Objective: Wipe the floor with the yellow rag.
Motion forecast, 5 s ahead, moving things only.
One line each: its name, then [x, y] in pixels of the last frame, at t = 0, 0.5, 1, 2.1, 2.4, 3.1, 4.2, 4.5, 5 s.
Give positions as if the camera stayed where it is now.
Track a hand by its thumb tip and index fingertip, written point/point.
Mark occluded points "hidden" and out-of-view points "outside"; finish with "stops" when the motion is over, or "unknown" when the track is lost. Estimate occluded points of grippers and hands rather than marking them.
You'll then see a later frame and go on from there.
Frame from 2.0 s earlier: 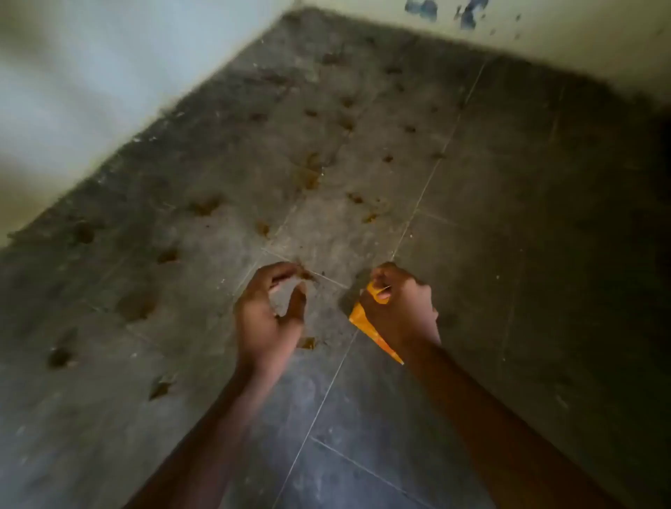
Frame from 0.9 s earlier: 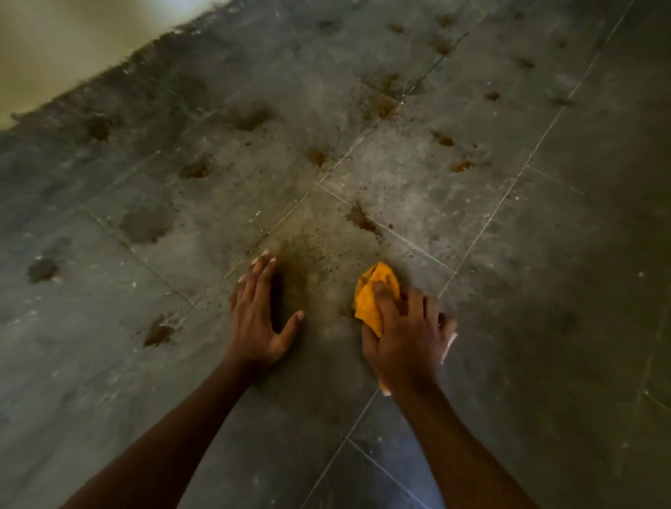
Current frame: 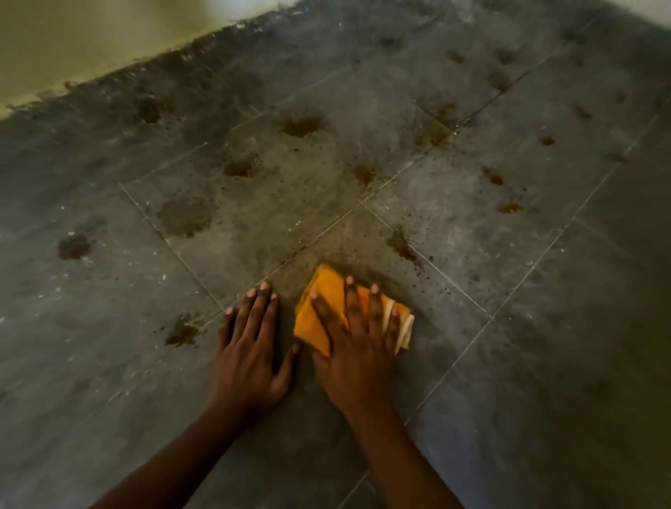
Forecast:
yellow rag: [346, 311] [332, 321] [267, 327] [229, 286] [275, 336] [164, 276] [92, 240] [64, 255] [90, 233]
left hand: [296, 343]/[273, 295] [283, 350]/[264, 299] [138, 349]/[77, 320] [75, 370]/[43, 326] [73, 370]/[36, 327] [56, 341]/[16, 302] [2, 281]/outside outside outside
right hand: [310, 339]/[325, 293] [305, 352]/[311, 304] [230, 362]/[247, 310] [175, 306]/[205, 264] [232, 369]/[260, 317] [121, 311]/[135, 268] [75, 279]/[56, 239] [47, 302]/[26, 255] [67, 275]/[60, 233]

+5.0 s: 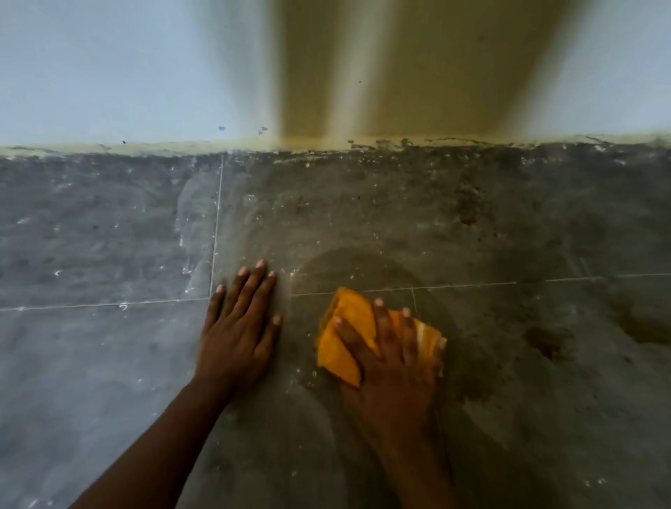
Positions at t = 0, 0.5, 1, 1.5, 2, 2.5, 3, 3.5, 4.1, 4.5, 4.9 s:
yellow rag: [372, 336] [400, 256] [395, 194] [433, 179] [480, 183] [489, 161] [471, 178] [478, 232] [516, 329] [496, 336] [484, 327]
left hand: [277, 316]/[270, 273] [280, 227]/[274, 194] [276, 228]/[268, 194] [276, 229]/[270, 195] [372, 233]/[362, 195] [373, 235]/[363, 197] [373, 234]/[362, 195] [375, 236]/[366, 197] [416, 344]/[395, 294] stops
right hand: [330, 367]/[346, 317] [363, 277]/[380, 240] [355, 199]/[381, 169] [400, 174]/[426, 152] [442, 161]/[468, 152] [452, 153]/[482, 139] [435, 188]/[455, 165] [445, 252]/[459, 220] [480, 354]/[496, 309] [462, 370]/[478, 322] [446, 350]/[463, 308]

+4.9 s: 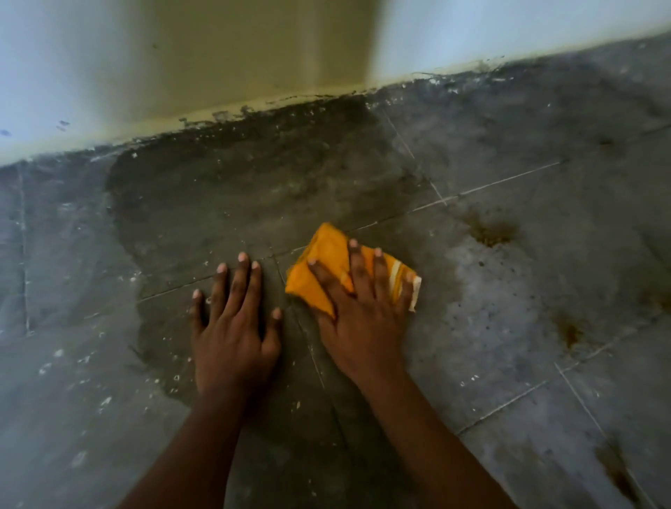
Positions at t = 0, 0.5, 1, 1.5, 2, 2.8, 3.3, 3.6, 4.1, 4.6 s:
yellow rag: [346, 272] [349, 296] [430, 364] [522, 406] [612, 491] outside outside outside outside outside
left hand: [277, 309]/[251, 263] [277, 309]/[252, 263] [290, 322]/[280, 272] [397, 381]/[377, 319] [403, 376]/[384, 319] [521, 446]/[497, 367] [528, 430]/[498, 355] [527, 420]/[499, 346] [522, 387]/[492, 322] [514, 382]/[492, 320]
right hand: [318, 306]/[321, 260] [321, 329]/[323, 281] [396, 402]/[405, 350] [487, 439]/[504, 387] outside/[587, 468] outside/[620, 487] outside outside outside [653, 397]/outside

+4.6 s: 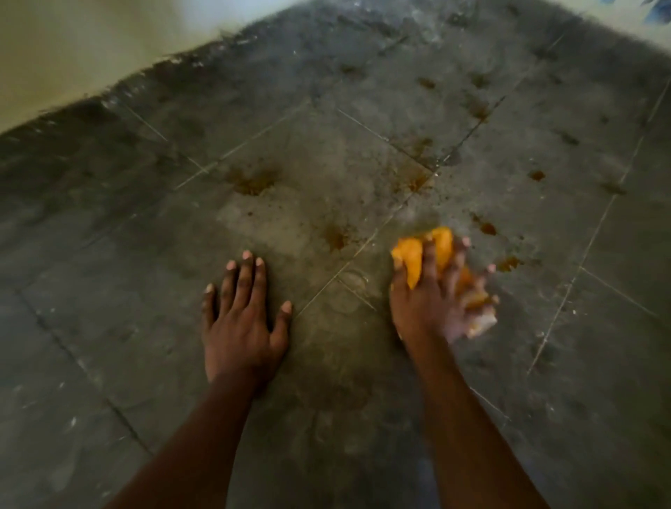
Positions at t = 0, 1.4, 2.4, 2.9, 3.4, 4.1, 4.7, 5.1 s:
yellow rag: [440, 275] [394, 241] [316, 195] [267, 170] [247, 157] [240, 153] [180, 116] [178, 100]
left hand: [285, 301]/[257, 258] [275, 298]/[233, 263] [192, 246]/[163, 212] [184, 244]/[153, 212] [185, 247]/[156, 215] [184, 247]/[156, 218] [106, 155]/[79, 131] [93, 137]/[75, 118]
right hand: [401, 263]/[436, 238] [359, 241]/[385, 217] [279, 201]/[302, 176] [231, 183]/[248, 157] [215, 172]/[227, 145] [224, 169]/[229, 142] [156, 136]/[157, 109] [146, 114]/[160, 89]

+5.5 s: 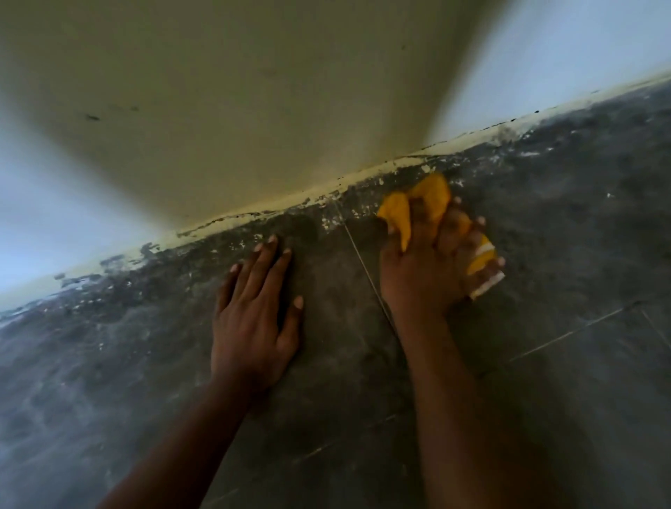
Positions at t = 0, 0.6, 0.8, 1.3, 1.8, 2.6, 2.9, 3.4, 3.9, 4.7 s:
yellow rag: [435, 229] [375, 208] [457, 214] [528, 176] [555, 159] [617, 266] [583, 316] [648, 361] outside outside
left hand: [297, 296]/[285, 247] [290, 291]/[281, 246] [339, 255]/[323, 216] [391, 253]/[373, 210] [396, 251]/[380, 206] [445, 289]/[429, 238] [523, 369]/[506, 306] [527, 359]/[501, 303] [556, 450]/[521, 372] [590, 490]/[544, 408]
right hand: [394, 232]/[430, 198] [348, 242]/[351, 197] [437, 226]/[452, 184] [495, 186]/[528, 155] [525, 171]/[558, 140] [584, 282]/[611, 242] [554, 362]/[563, 307] [614, 402]/[639, 346] outside outside

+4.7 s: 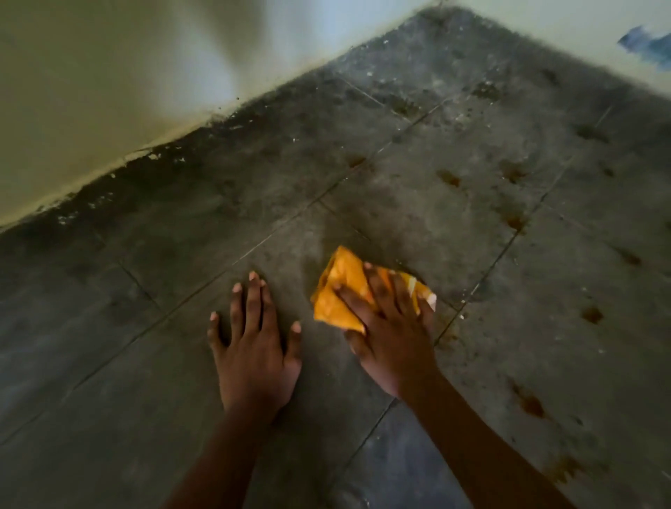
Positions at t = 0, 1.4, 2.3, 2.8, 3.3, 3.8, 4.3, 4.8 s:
yellow rag: [365, 292] [467, 332] [605, 405] outside [612, 379] [617, 359] [590, 352] [583, 358]
left hand: [293, 325]/[260, 288] [315, 344]/[289, 299] [431, 441]/[412, 383] [444, 392]/[415, 343] [437, 343]/[411, 303] [433, 339]/[410, 299] [435, 341]/[416, 297] [441, 339]/[418, 297]
right hand: [348, 329]/[345, 283] [432, 357]/[439, 316] [550, 400]/[567, 366] [617, 409]/[640, 380] [555, 384]/[585, 348] [563, 357]/[601, 330] [536, 359]/[570, 326] [549, 379]/[569, 339]

